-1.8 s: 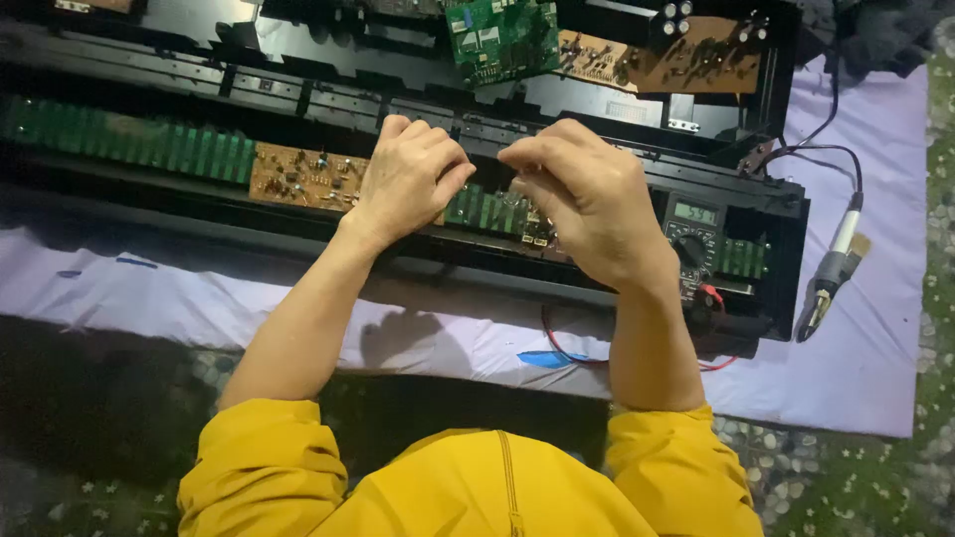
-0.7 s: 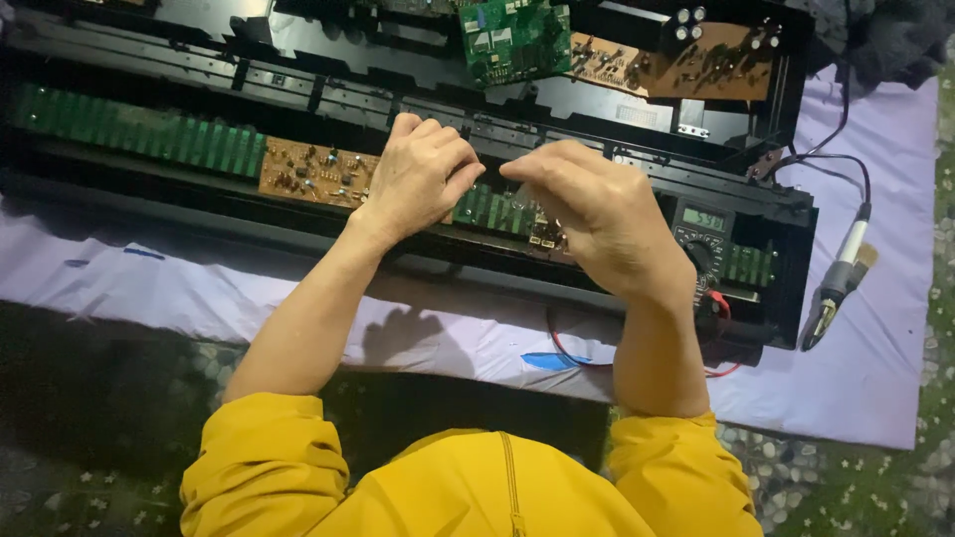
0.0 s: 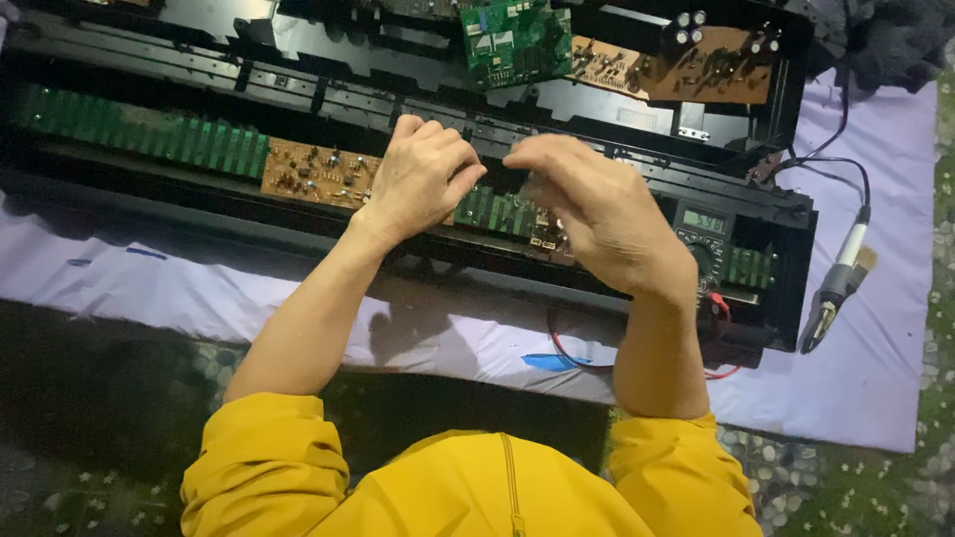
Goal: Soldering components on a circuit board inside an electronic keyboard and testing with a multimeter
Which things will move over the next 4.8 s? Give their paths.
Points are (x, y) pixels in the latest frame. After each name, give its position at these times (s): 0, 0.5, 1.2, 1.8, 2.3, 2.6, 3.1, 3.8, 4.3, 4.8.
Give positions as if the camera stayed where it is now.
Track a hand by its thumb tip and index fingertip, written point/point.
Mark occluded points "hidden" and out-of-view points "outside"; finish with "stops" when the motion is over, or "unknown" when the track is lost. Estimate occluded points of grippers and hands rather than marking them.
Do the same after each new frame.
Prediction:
right hand: (541, 190)/(505, 166) (512, 163)/(509, 147) (506, 169)/(506, 157) (516, 170)/(518, 161) (525, 193)/(491, 169) (520, 154)/(525, 151) (526, 185)/(495, 156) (527, 195)/(502, 177) (503, 173)/(509, 157) (523, 180)/(510, 168)

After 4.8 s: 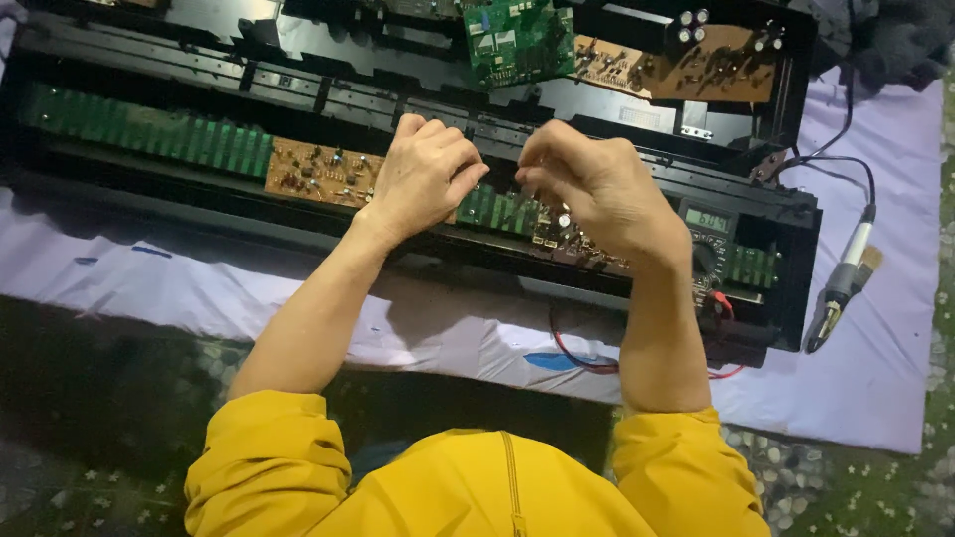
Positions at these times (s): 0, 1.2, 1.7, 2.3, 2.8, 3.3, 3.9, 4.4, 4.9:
metal tweezers: (536, 179) (563, 175) (613, 174) (561, 141) (594, 171) (586, 177) (588, 177) (590, 178) (596, 186)
left hand: (486, 165)/(472, 167) (484, 167)/(470, 168) (480, 168)/(468, 175) (479, 180)/(486, 140) (483, 179)/(480, 158) stops
right hand: (527, 179)/(514, 167) (551, 159)/(550, 144) (612, 157)/(615, 145) (566, 136)/(567, 124) (600, 141)/(608, 125) (581, 157)/(586, 145) (593, 164)/(598, 161) (598, 161)/(596, 156) (601, 168)/(602, 163)

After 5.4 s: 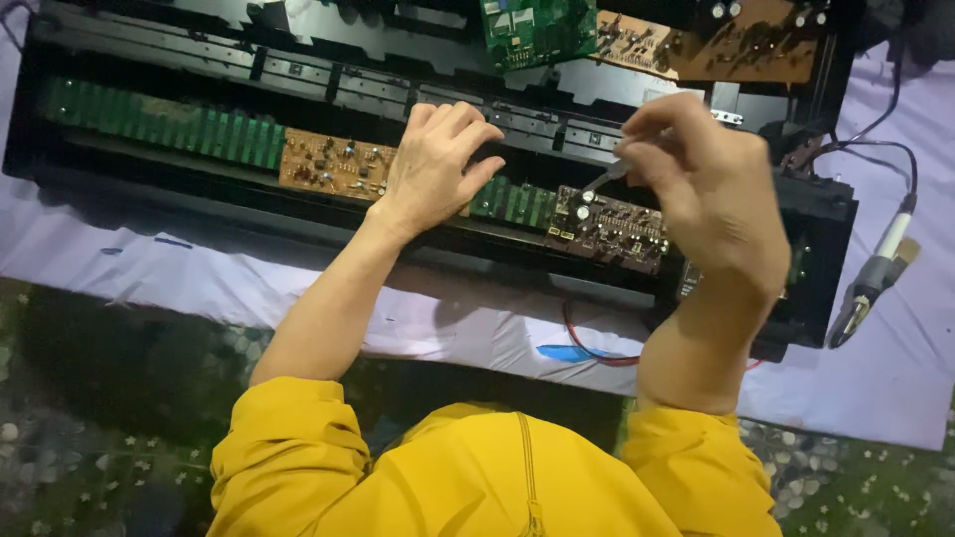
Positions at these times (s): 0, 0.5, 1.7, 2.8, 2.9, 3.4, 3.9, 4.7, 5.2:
metal tweezers: (622, 166) (691, 166) outside hidden hidden hidden hidden hidden (858, 299)
white and grey soldering iron: (883, 257) (883, 257) (883, 257) (883, 257) (883, 257) (883, 257) (874, 231) (954, 191) (798, 142)
left hand: (498, 160)/(496, 140) (543, 200)/(538, 168) (569, 222)/(585, 178) (569, 236)/(594, 178) (570, 235)/(594, 177) (569, 230)/(591, 175) (566, 232)/(587, 174) (576, 228)/(584, 170) outside
right hand: (622, 150)/(629, 127) (701, 142)/(715, 121) outside (848, 202)/(855, 195) (875, 194)/(881, 187) (890, 227)/(908, 239) (843, 242)/(869, 243) outside/(924, 168) (785, 120)/(777, 121)

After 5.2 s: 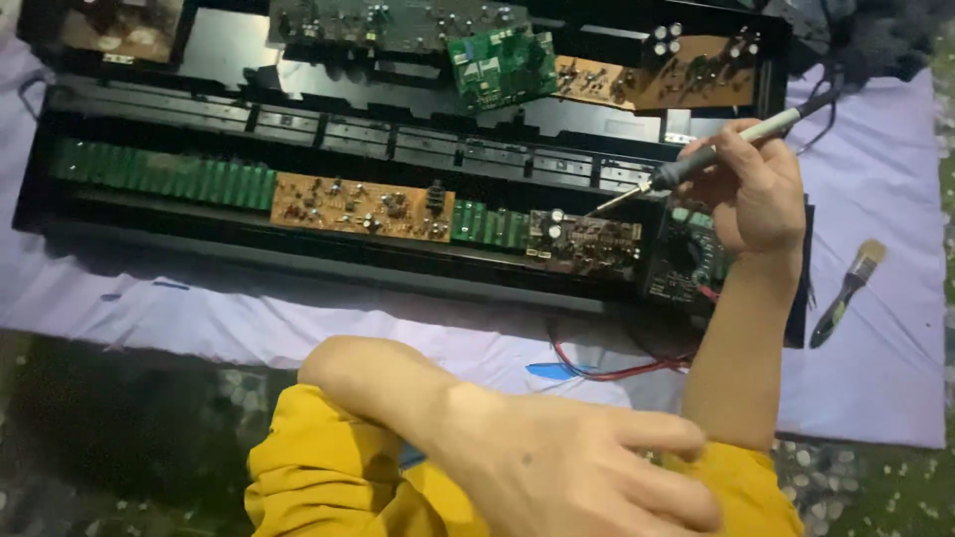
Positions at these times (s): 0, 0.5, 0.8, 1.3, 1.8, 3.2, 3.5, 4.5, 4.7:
white and grey soldering iron: (707, 155) (732, 162) (717, 161) (697, 156) (693, 153) (704, 141) stops
left hand: outside (567, 213)/(579, 185) (566, 251)/(567, 218) (553, 264)/(560, 237) (557, 264)/(560, 235) stops
right hand: (733, 131)/(727, 133) (723, 145)/(726, 142) (719, 146)/(721, 149) (704, 160)/(704, 160) (688, 169)/(699, 160) (718, 145)/(724, 147) (726, 144)/(729, 147) (717, 144)/(723, 147) (728, 142)/(733, 146)

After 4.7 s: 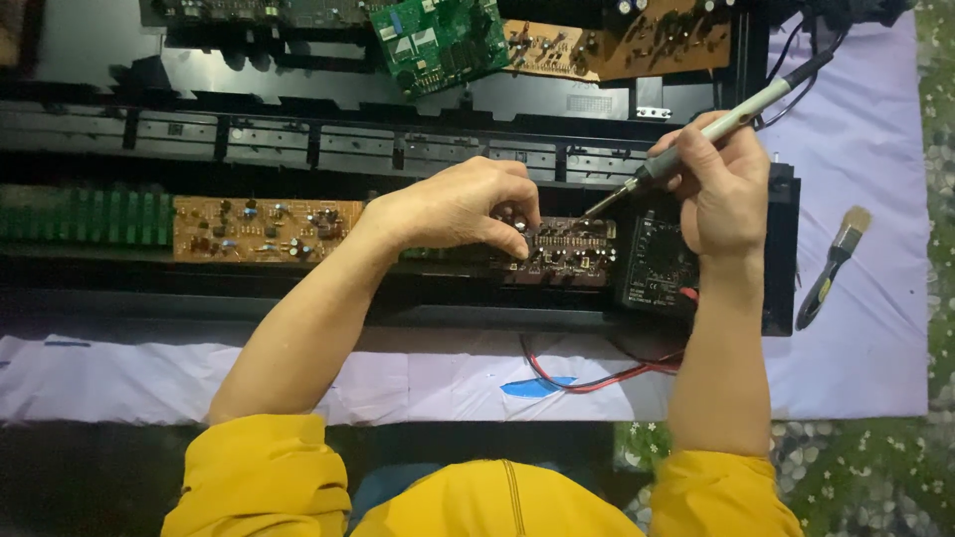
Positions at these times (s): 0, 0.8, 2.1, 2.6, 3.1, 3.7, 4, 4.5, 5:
white and grey soldering iron: (689, 146) (686, 147) (748, 132) (699, 144) (572, 149) (582, 159) (603, 156) (641, 154) (635, 145)
left hand: (523, 261)/(526, 228) (524, 263)/(527, 229) (608, 291)/(607, 279) (620, 296)/(609, 282) (505, 212)/(488, 199) (491, 213)/(483, 198) (501, 210)/(492, 197) (512, 239)/(498, 207) (520, 251)/(514, 206)
right hand: (692, 125)/(697, 128) (684, 124)/(691, 125) (735, 126)/(732, 117) (682, 140)/(673, 143) (562, 132)/(558, 142) (563, 151)/(567, 146) (585, 151)/(585, 145) (646, 141)/(646, 129) (609, 146)/(616, 138)

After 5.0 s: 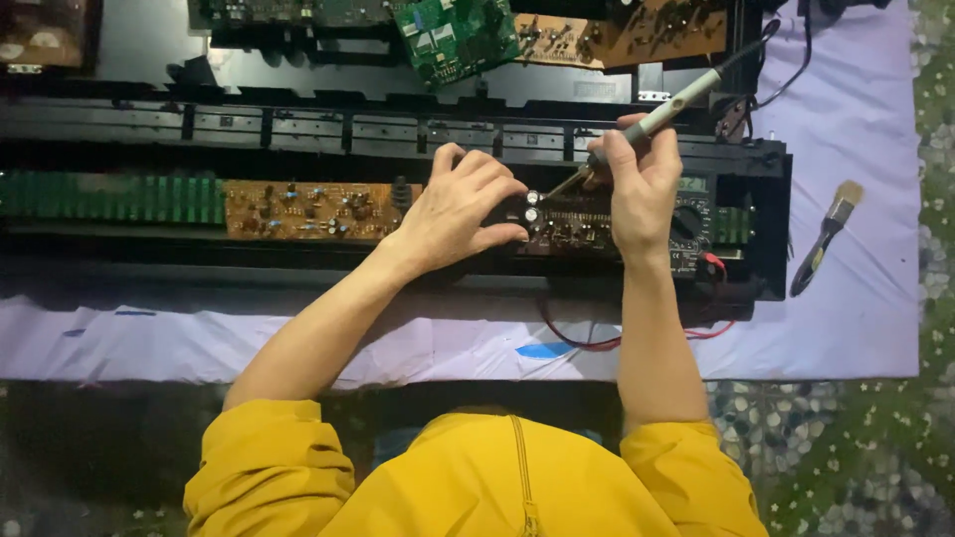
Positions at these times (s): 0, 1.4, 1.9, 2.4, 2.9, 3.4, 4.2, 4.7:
long orange circuit board: (322, 210) (322, 210) (322, 210) (326, 211) (326, 203) (331, 199) (333, 191) (333, 191)
left hand: (528, 236)/(521, 191) (532, 235)/(519, 191) (408, 214)/(388, 164) (402, 236)/(395, 175) (396, 234)/(398, 173) (408, 230)/(405, 166) (531, 228)/(535, 180) (527, 228)/(531, 182)
right hand: (616, 130)/(623, 122) (636, 123)/(642, 119) (626, 135)/(634, 125) (617, 131)/(624, 123) (617, 133)/(624, 124) (618, 133)/(626, 124) (635, 114)/(642, 112) (629, 112)/(636, 108)

